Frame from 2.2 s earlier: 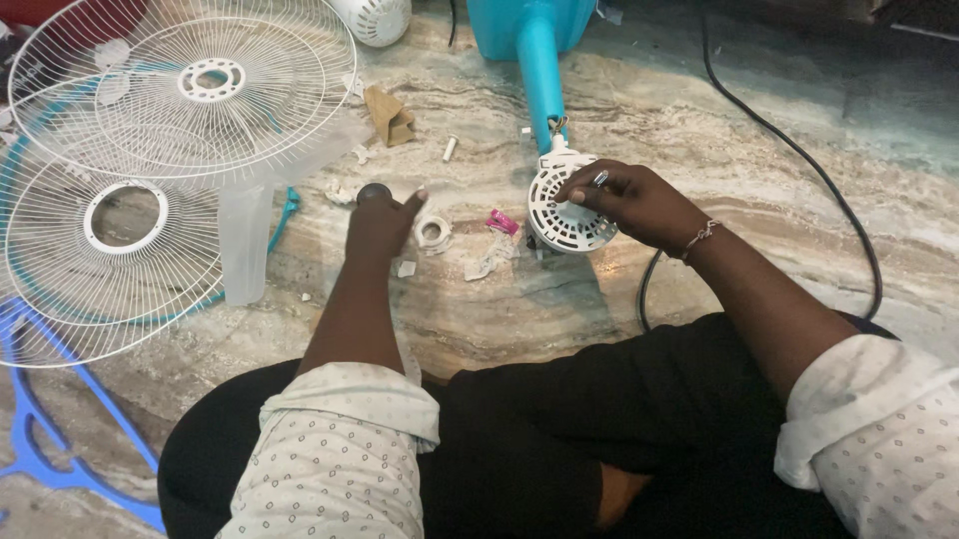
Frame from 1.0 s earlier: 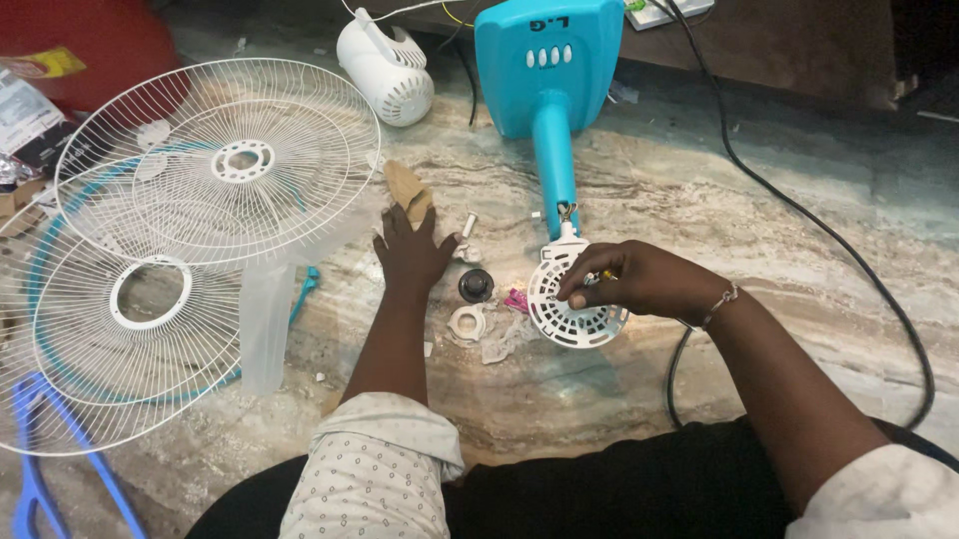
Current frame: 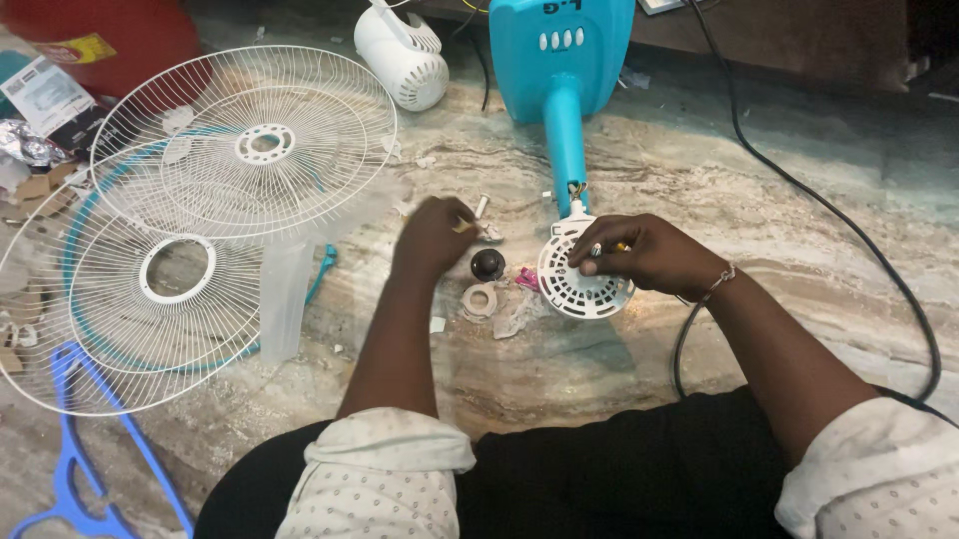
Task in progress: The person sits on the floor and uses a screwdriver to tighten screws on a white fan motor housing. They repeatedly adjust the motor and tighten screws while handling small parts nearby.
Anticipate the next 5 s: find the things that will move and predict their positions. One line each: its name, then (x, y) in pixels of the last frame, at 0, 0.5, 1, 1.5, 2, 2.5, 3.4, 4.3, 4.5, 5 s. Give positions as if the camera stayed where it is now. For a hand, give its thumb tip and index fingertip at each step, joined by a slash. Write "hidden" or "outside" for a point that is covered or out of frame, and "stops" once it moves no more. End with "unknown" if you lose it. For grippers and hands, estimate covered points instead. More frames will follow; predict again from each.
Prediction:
white fan motor housing on teal stand: (584, 271) (584, 254) (569, 259) (566, 262) (567, 258) (561, 251) (564, 261) (553, 255) stops
yellow screwdriver: (623, 247) (648, 251) (616, 239) (615, 244) (615, 242) (622, 260) (612, 257) (665, 268) (656, 266) (647, 265)
brown paper scrap: (463, 226) (431, 218) stops
pink wrapper: (527, 279) (490, 283) (489, 278) (487, 263) stops
small metal screw: hidden hidden hidden hidden hidden (518, 202) (565, 203) (581, 243) (575, 248) (578, 255)
left hand: (479, 233)/(468, 220) (478, 278)/(477, 276) (457, 295)/(458, 275) (468, 275)/(458, 271) (486, 318)/(488, 301) (513, 211)/(510, 207) (560, 208)/(562, 197) (546, 218)/(538, 196) (547, 220)/(539, 198) (539, 226)/(535, 192)
right hand: (584, 272)/(574, 264) (595, 234)/(587, 237) (571, 250)/(563, 242) (572, 256)/(563, 251) (570, 251)/(563, 241) (615, 216)/(588, 202) (576, 207)/(571, 203) (582, 241)/(586, 241) (583, 249)/(581, 247) (580, 255)/(587, 259)

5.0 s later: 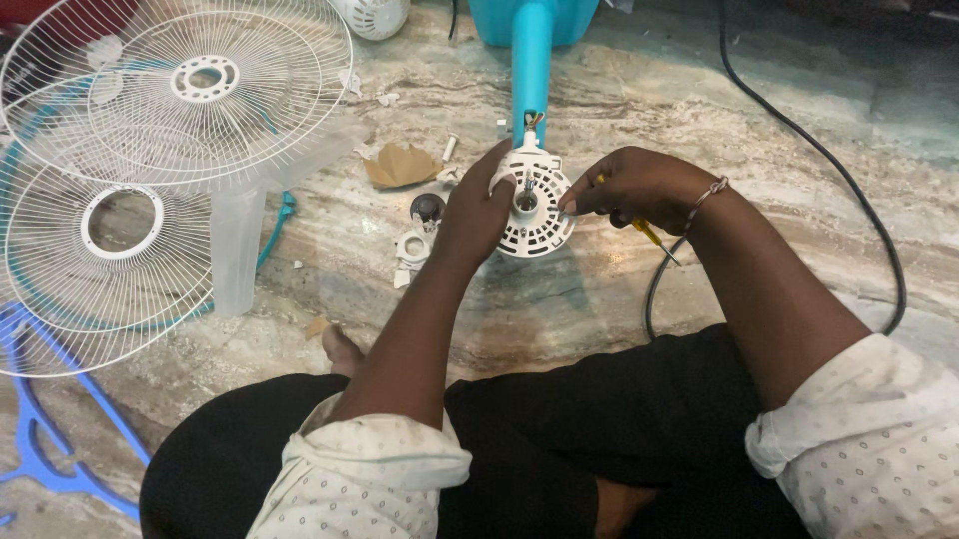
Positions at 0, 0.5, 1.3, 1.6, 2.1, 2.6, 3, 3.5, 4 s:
white fan motor housing on teal stand: (530, 211) (532, 207) (530, 211) (529, 209) (527, 205) (499, 190) stops
yellow screwdriver: (637, 222) (636, 234) (577, 195) (572, 191) (619, 227) (556, 173) (579, 225) (589, 221) (588, 222)
small metal screw: (562, 211) (566, 229) (551, 215) (550, 208) (547, 198) hidden hidden hidden hidden
left hand: (519, 179)/(515, 140) (559, 259)/(535, 180) (553, 266)/(535, 198) (551, 261)/(533, 197) (547, 221)/(528, 187) (513, 207)/(500, 167) (506, 205)/(499, 168) (511, 200)/(499, 169) (506, 208)/(492, 166)
right hand: (564, 211)/(572, 215) (579, 230)/(571, 231) (558, 223)/(565, 217) (552, 215)/(567, 211) (550, 207)/(559, 205) (518, 197)/(525, 194) (515, 196)/(528, 197) (515, 201)/(523, 195) (536, 188)/(531, 187)

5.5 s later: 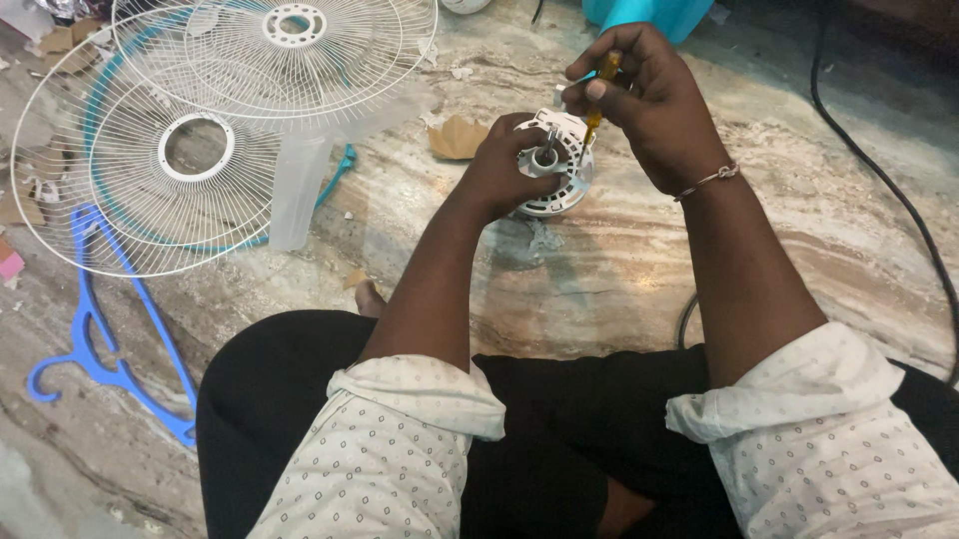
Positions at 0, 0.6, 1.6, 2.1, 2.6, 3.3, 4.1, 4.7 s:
yellow screwdriver: (598, 105) (587, 153) (647, 189) (592, 116) (590, 118) (582, 123) (581, 125) (574, 119)
left hand: (557, 186)/(553, 145) (563, 208)/(560, 150) (561, 209)/(557, 155) (561, 207)/(557, 150) (560, 205)/(553, 148) (560, 201)/(550, 144) (562, 187)/(551, 136) (549, 180)/(551, 136)
right hand: (587, 88)/(595, 59) (569, 177)/(579, 160) (575, 170)/(583, 169) (590, 85)/(584, 71) (588, 89)/(585, 74) (569, 123)/(575, 82) (569, 124)/(567, 79) (556, 128)/(555, 77)

